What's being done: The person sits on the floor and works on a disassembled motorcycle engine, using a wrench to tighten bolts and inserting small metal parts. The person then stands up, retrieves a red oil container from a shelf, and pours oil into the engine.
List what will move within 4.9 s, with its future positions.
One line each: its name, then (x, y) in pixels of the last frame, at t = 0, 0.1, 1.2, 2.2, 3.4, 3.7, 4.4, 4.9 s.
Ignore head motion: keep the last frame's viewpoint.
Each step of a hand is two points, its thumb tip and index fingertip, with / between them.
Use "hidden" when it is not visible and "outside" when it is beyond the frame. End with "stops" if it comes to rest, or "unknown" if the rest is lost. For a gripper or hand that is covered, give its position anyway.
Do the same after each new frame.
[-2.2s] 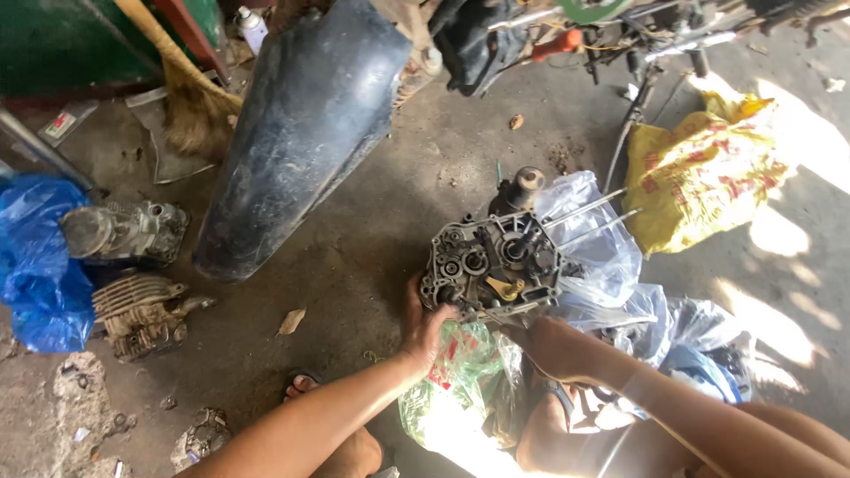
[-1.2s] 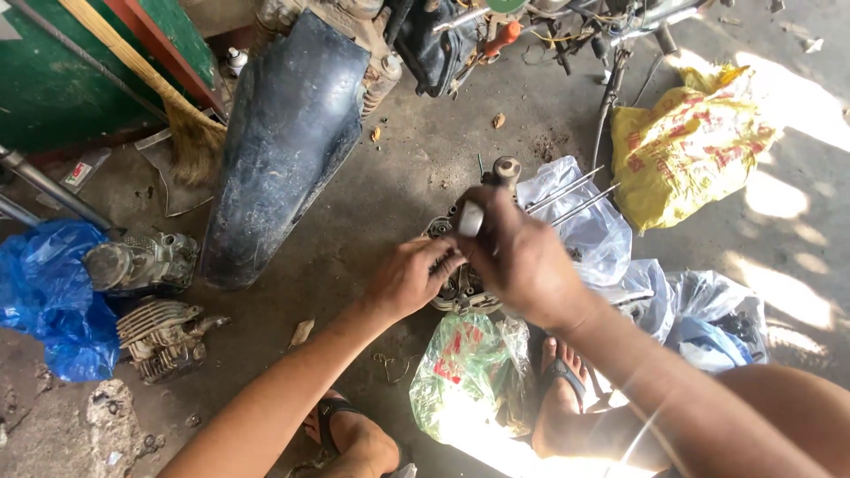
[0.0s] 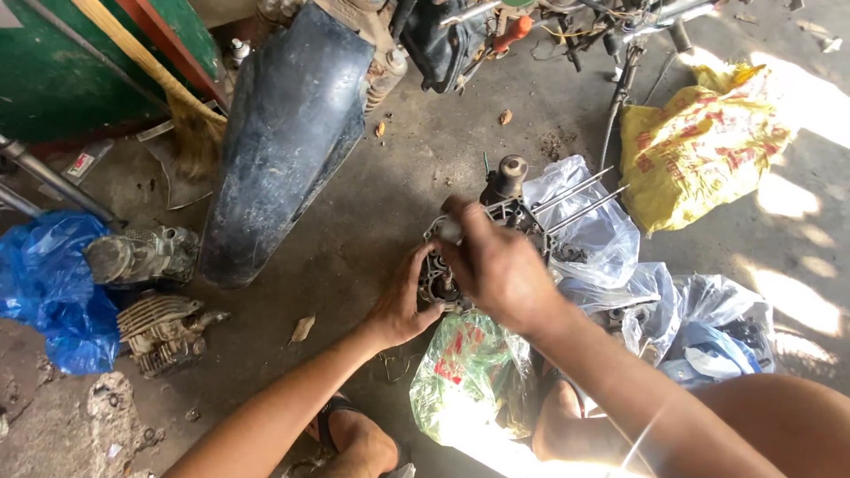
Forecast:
small steel hammer: (449, 230) (445, 232) (432, 238) (503, 244) (455, 194) (435, 196) (396, 179) (416, 166)
dark cylindrical metal driver tool: hidden hidden hidden hidden hidden hidden (446, 232) (467, 230)
left hand: (443, 305)/(429, 242) (442, 306)/(427, 243) (451, 300)/(414, 253) (435, 261)/(440, 229) (439, 247)/(439, 243) (439, 252)/(439, 245) (440, 255)/(446, 243) (449, 257)/(455, 250)
right hand: (442, 244)/(452, 205) (441, 245)/(452, 205) (426, 259)/(435, 218) (493, 250)/(501, 219) (448, 212)/(458, 174) (428, 214)/(437, 176) (373, 173)/(403, 167) (383, 163)/(422, 175)

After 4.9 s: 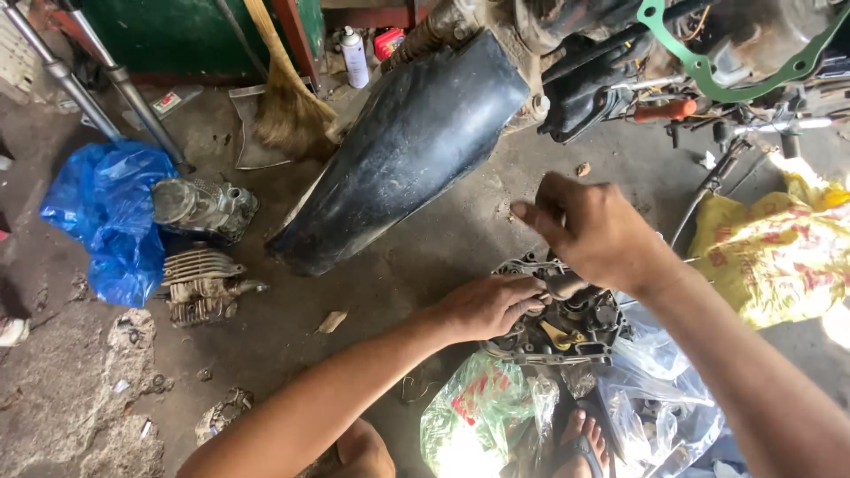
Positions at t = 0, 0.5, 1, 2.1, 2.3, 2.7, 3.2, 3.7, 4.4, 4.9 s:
small steel hammer: (550, 212) (562, 248) (632, 207) (631, 282) (606, 281) (649, 226) (596, 248) (548, 268) (600, 259) outside
dark cylindrical metal driver tool: (564, 283) (587, 306) (604, 303) (596, 291) (583, 292) (597, 292) (564, 317) hidden hidden hidden
left hand: (537, 305)/(544, 298) (535, 317)/(562, 311) (533, 316)/(563, 307) (556, 313)/(564, 313) (551, 314)/(557, 313) (550, 319)/(553, 313) (550, 335)/(553, 330) (546, 338)/(551, 329) (542, 321)/(538, 317) (630, 433)/(640, 412)
right hand: (520, 201)/(548, 221) (547, 266)/(552, 252) (591, 221)/(604, 227) (600, 271)/(607, 260) (582, 279)/(592, 268) (594, 247)/(600, 215) (544, 270)/(567, 280) (529, 276)/(550, 264) (569, 278)/(579, 234) (835, 351)/(817, 325)

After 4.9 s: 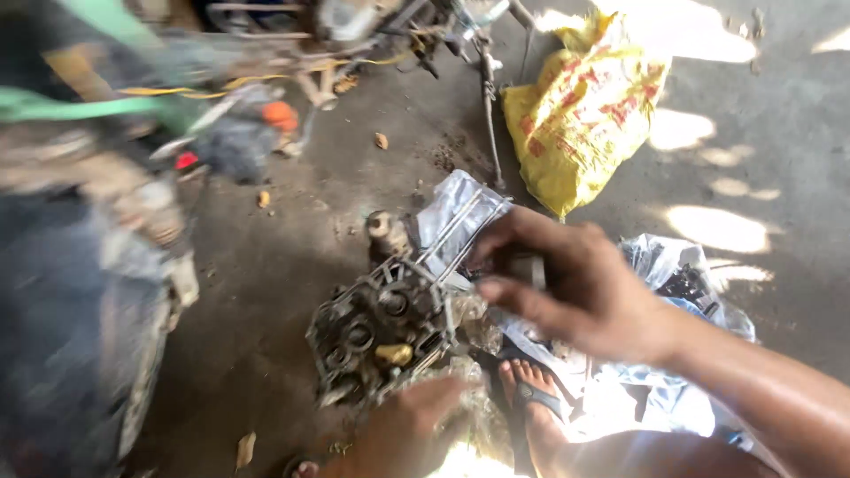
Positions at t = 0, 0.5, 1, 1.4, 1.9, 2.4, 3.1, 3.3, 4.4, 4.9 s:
clear plastic bag of small engine parts: (458, 232) (499, 228) (516, 254) (504, 258) (509, 262) (507, 265) (510, 260) (508, 264) (493, 263) (493, 261)
left hand: (477, 417)/(479, 387) (517, 298)/(519, 275) (489, 317)/(482, 299) (491, 307)/(489, 296) (491, 321)/(484, 308) (482, 302)/(467, 288) (476, 289)/(467, 270) (476, 280)/(463, 272) (452, 277)/(431, 271) (448, 271)/(430, 266)
right hand: (490, 295)/(479, 268) (532, 326)/(531, 316) (538, 302)/(556, 309) (553, 302)/(551, 285) (493, 277)/(488, 264) (513, 269)/(520, 261) (513, 273)/(518, 258) (519, 257)/(519, 255) (470, 279)/(465, 272) (500, 269)/(502, 273)

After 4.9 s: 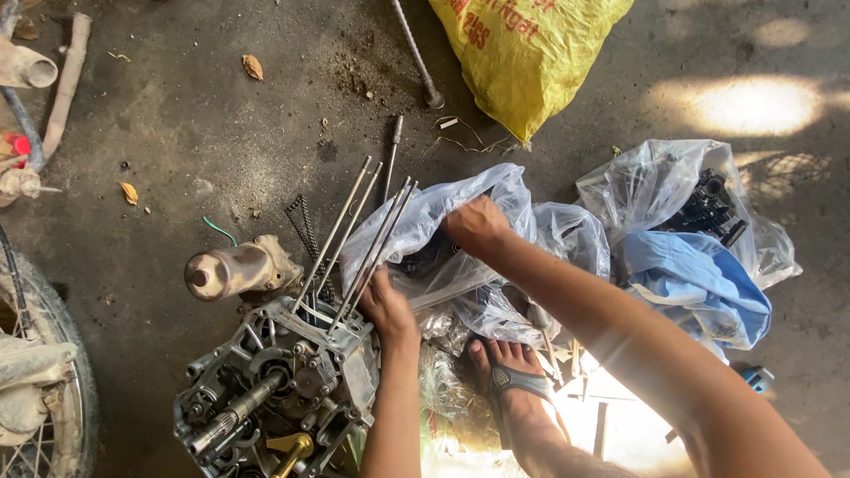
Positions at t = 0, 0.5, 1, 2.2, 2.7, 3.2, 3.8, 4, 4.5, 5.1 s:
clear plastic bag of small engine parts: (436, 239) (433, 238) (435, 237) (447, 226) (446, 237) stops
left hand: (378, 265)/(361, 251) (366, 267)/(363, 255) (366, 267)/(347, 253) (417, 276)/(411, 260) (406, 291)/(378, 273) (403, 290)/(373, 269) (404, 289)/(371, 267) (405, 292)/(372, 270) (407, 284)/(378, 264) (406, 279)/(390, 264)
right hand: (459, 227)/(462, 230) (432, 245)/(430, 244) (426, 244)/(426, 242) (444, 258)/(441, 261) (442, 249)/(446, 254) (443, 251)/(446, 253) (447, 256)/(450, 262) (456, 254)/(456, 259) (463, 235)/(450, 228) (454, 224)/(460, 229)

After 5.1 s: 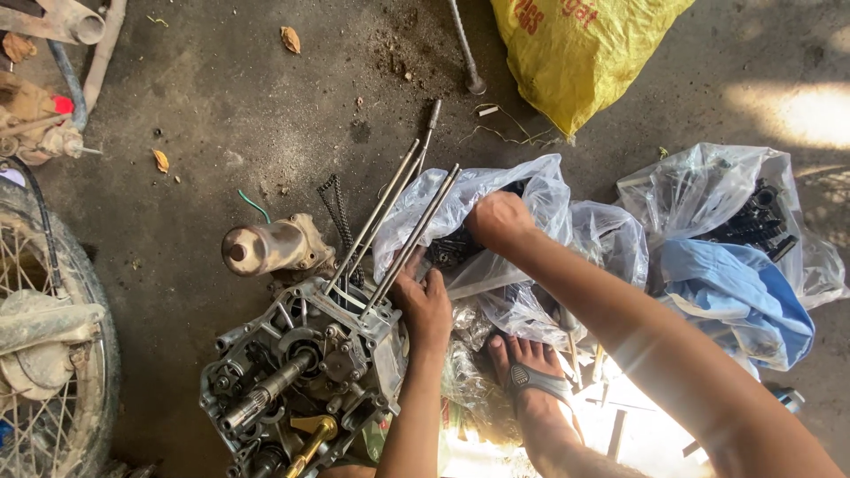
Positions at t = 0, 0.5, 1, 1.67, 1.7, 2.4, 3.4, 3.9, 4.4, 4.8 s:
small metal engine fastener: hidden hidden hidden (466, 254) (466, 254) (474, 256) (425, 430) outside outside outside
left hand: (431, 271)/(416, 255) (434, 263)/(419, 252) (451, 263)/(446, 248) (458, 264)/(463, 245) (459, 264)/(465, 246) (461, 258)/(468, 251) (383, 474)/(383, 450) outside outside outside
right hand: (481, 218)/(486, 224) (470, 220)/(473, 220) (484, 245)/(485, 232) (489, 275)/(486, 261) (490, 277)/(486, 262) (487, 259)/(480, 250) (444, 405)/(435, 386) outside outside (299, 472)/(256, 473)

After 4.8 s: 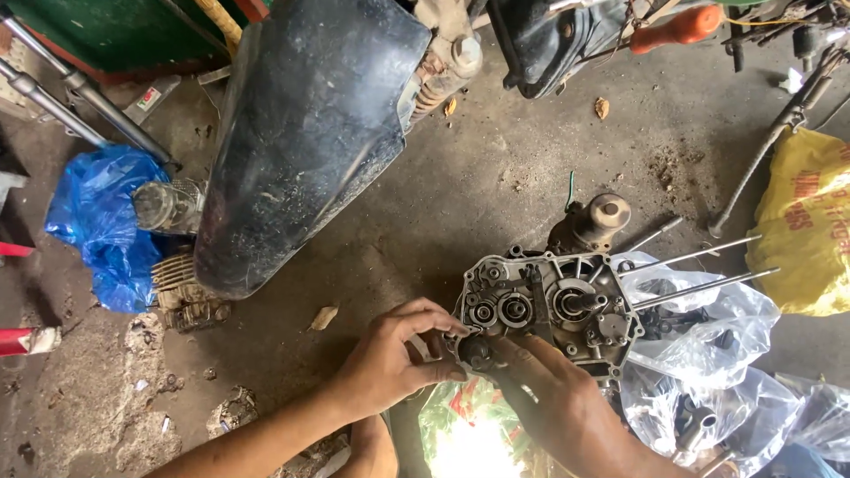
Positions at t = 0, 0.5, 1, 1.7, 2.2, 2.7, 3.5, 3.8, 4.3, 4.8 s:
left hand: (461, 379)/(462, 337) (470, 361)/(482, 346) (471, 360)/(479, 348) (465, 354)/(472, 343) (473, 348)/(466, 340) (475, 351)/(464, 345) (476, 349)/(465, 342) stops
right hand: (519, 387)/(495, 362) (515, 408)/(502, 389) (520, 393)/(505, 373) (515, 388)/(493, 368) (507, 399)/(499, 370) (516, 391)/(501, 377) (508, 386)/(499, 363) (502, 380)/(495, 361) (505, 389)/(494, 357) (515, 385)/(503, 366)

